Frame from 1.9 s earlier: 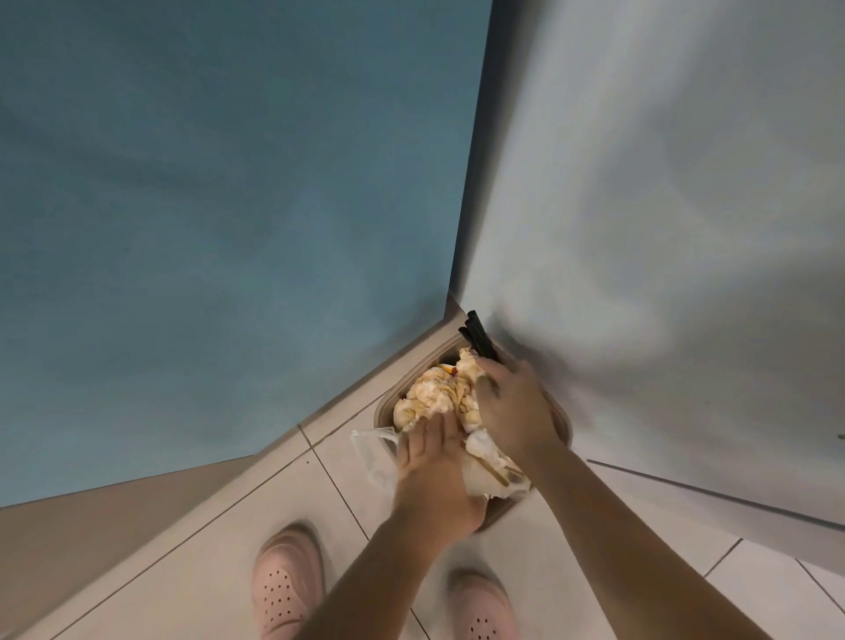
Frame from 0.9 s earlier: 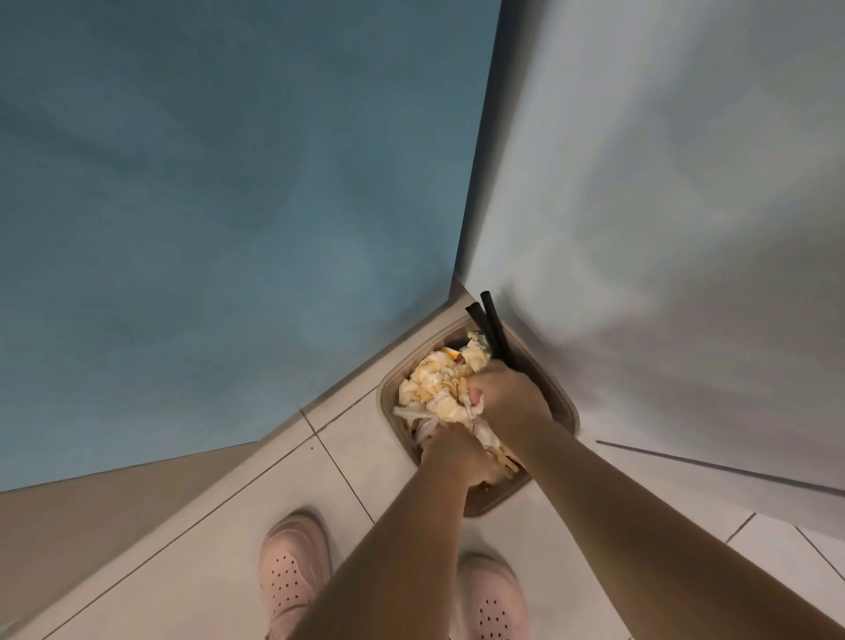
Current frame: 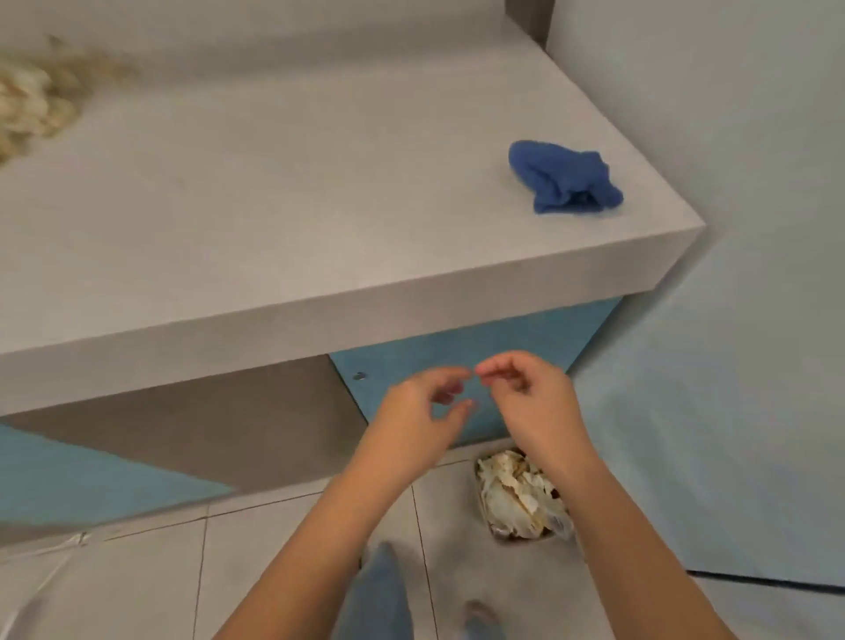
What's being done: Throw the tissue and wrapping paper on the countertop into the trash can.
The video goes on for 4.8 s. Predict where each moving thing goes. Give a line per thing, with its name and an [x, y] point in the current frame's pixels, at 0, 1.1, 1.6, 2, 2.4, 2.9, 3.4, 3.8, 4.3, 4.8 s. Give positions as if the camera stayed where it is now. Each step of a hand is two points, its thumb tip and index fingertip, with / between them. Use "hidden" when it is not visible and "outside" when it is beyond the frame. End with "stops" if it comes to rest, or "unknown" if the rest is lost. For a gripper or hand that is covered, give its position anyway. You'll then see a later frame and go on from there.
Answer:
wad of stained tissue: hidden hidden outside [34, 106] [47, 84] [45, 93] [73, 95] [81, 40] [41, 80] outside
left hand: [473, 398]/[475, 369] outside outside outside outside outside [5, 51]/[5, 53] outside outside outside
right hand: [493, 380]/[476, 375] outside outside [19, 118]/[28, 86] [52, 75]/[35, 60] [48, 107]/[39, 86] [47, 107]/[77, 85] [65, 44]/[82, 17] [19, 84]/[37, 83] outside/[7, 78]

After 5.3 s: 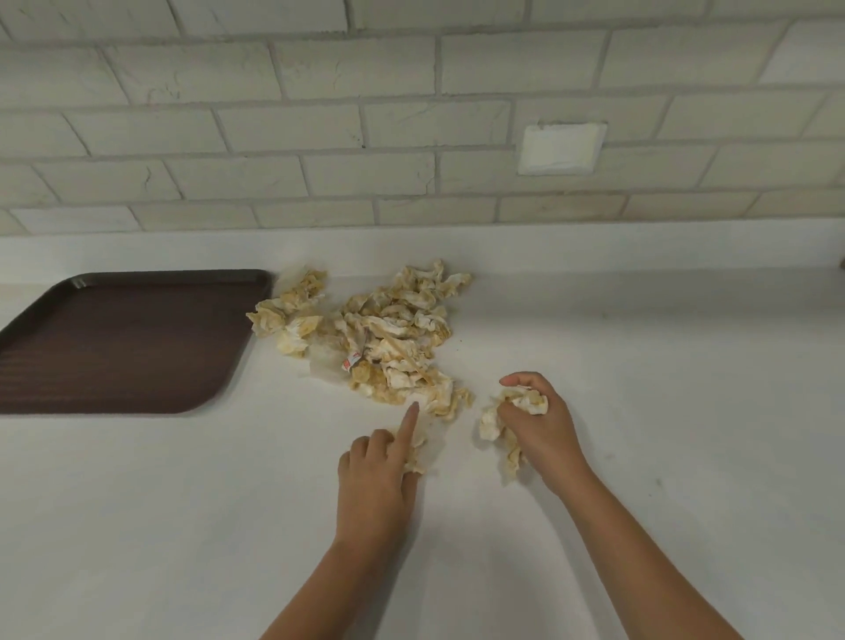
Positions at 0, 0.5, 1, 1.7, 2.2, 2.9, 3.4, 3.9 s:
wad of stained tissue: [415, 451] [417, 480] [662, 599] outside outside outside hidden hidden
wad of stained tissue: [511, 414] [537, 493] outside outside outside outside hidden hidden
left hand: [406, 477]/[412, 422] [417, 479]/[407, 483] [714, 620]/[694, 637] outside outside outside outside outside
right hand: [500, 410]/[500, 387] [520, 457]/[521, 436] [763, 624]/[771, 575] outside outside outside outside outside

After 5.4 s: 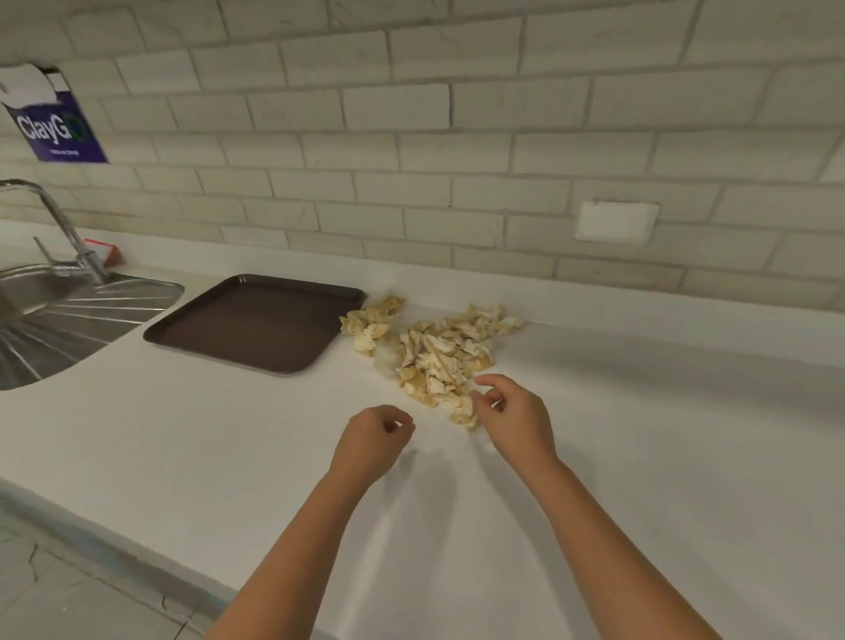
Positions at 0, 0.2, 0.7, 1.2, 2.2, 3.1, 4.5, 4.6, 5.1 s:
tissue with clear plastic wrap: [372, 314] [372, 314] [381, 301] [373, 295] [379, 307] [344, 300] [645, 585] [701, 636] outside
strip of stained tissue: [491, 321] [491, 321] [478, 312] [476, 318] [501, 301] [500, 380] [817, 639] outside outside
left hand: [407, 421]/[411, 423] [384, 378]/[387, 377] [381, 303]/[370, 287] [363, 261]/[375, 249] [382, 278]/[388, 276] [342, 269]/[343, 277] [657, 538]/[657, 556] [714, 570]/[709, 592] outside/[829, 622]
right hand: [473, 391]/[472, 380] [468, 358]/[467, 349] [476, 313]/[479, 311] [465, 306]/[484, 316] [505, 300]/[502, 298] [487, 357]/[489, 373] [841, 611]/[830, 616] outside outside

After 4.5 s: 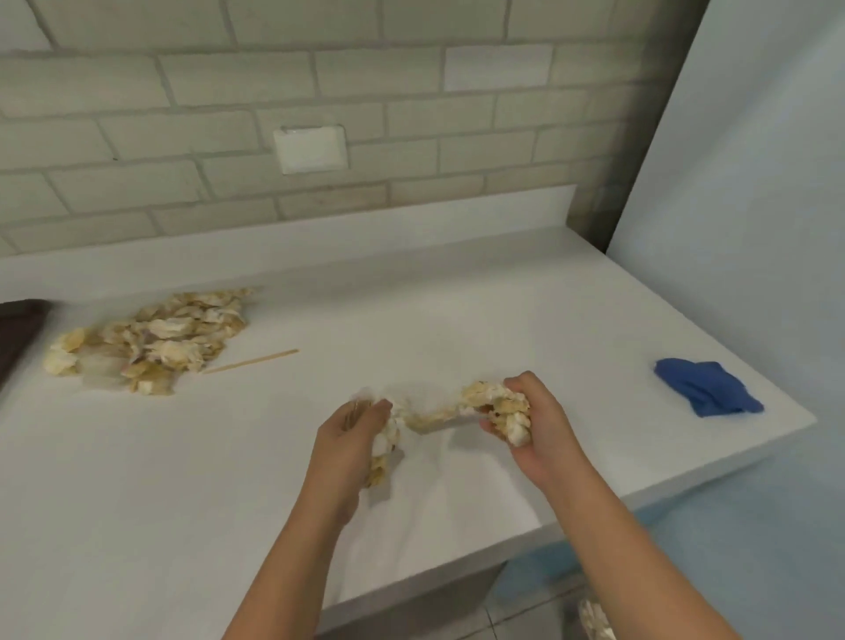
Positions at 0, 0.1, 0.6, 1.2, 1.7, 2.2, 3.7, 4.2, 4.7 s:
tissue with clear plastic wrap: [384, 439] [426, 450] [513, 432] [711, 485] [669, 633] [635, 631] hidden hidden hidden
strip of stained tissue: [491, 409] [545, 424] [578, 446] [770, 494] [742, 633] outside hidden hidden hidden
left hand: [387, 400]/[391, 413] [427, 401]/[430, 418] [504, 409]/[505, 396] [719, 448]/[721, 437] [670, 604]/[663, 606] [653, 624]/[621, 590] [635, 632]/[623, 597] [581, 597]/[577, 589] [560, 620]/[560, 612]
right hand: [496, 384]/[490, 390] [547, 396]/[549, 407] [558, 443]/[557, 403] [748, 486]/[755, 448] [721, 616]/[713, 589] [650, 624]/[650, 593] [635, 616]/[631, 609] [601, 627]/[597, 618] [600, 627]/[596, 615]

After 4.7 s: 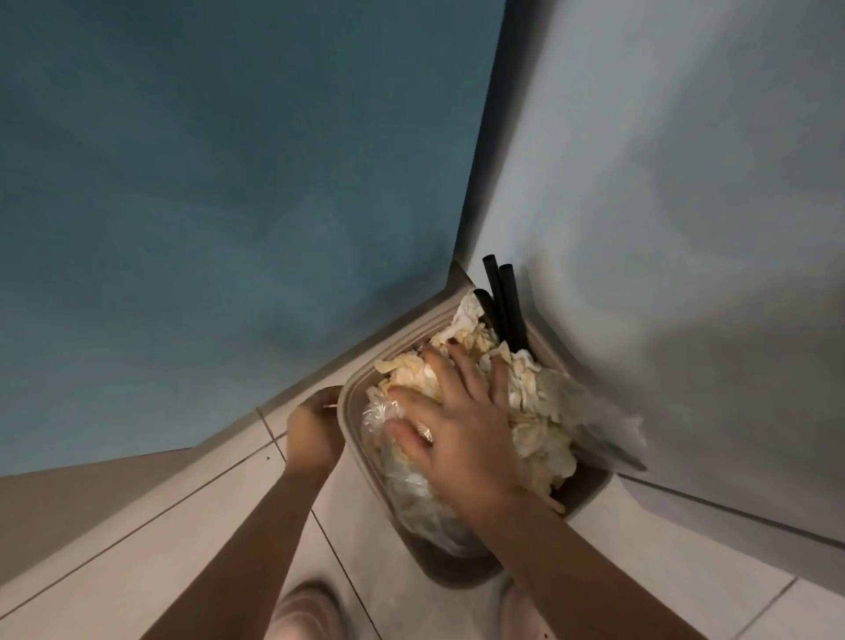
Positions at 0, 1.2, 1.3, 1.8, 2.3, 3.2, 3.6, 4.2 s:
left hand: [348, 412]/[351, 397] [418, 453]/[372, 362] [403, 450]/[371, 355] unknown
right hand: [394, 419]/[395, 394] [492, 460]/[486, 356] [488, 452]/[479, 341] unknown

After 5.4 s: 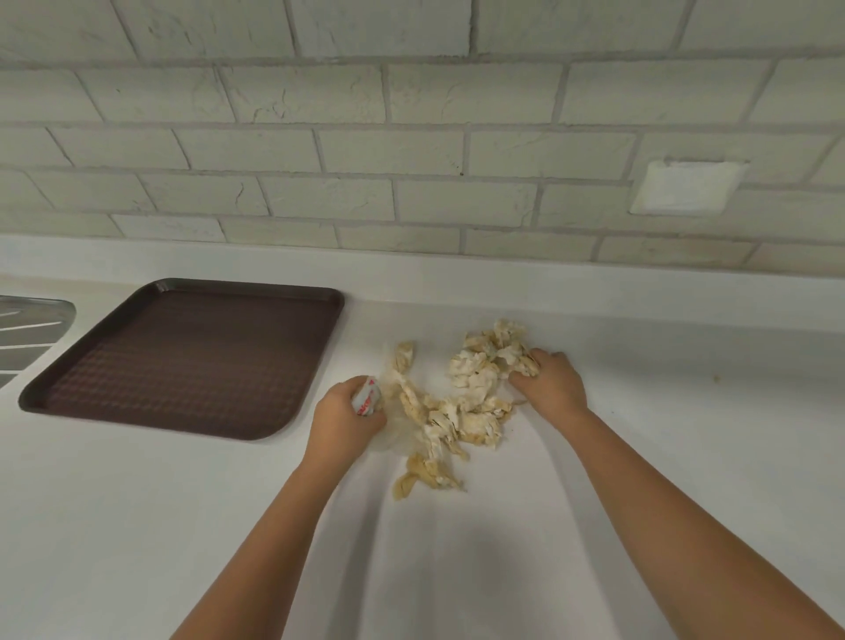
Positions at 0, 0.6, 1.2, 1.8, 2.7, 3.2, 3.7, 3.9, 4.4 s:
tissue with red-printed wrapper: [383, 399] [360, 360] [383, 447] [424, 486] outside outside outside outside outside
bunch of stained tissue: [512, 354] [534, 345] [427, 473] [522, 544] outside outside outside outside outside
thin wooden stick: hidden hidden hidden [566, 558] hidden outside hidden hidden hidden
left hand: [381, 412]/[379, 387] [363, 345]/[356, 319] [396, 475]/[371, 438] [406, 501]/[421, 464] outside outside outside outside outside
right hand: [508, 370]/[521, 373] [523, 341]/[531, 364] [399, 500]/[425, 471] [502, 543]/[514, 522] outside outside outside outside outside

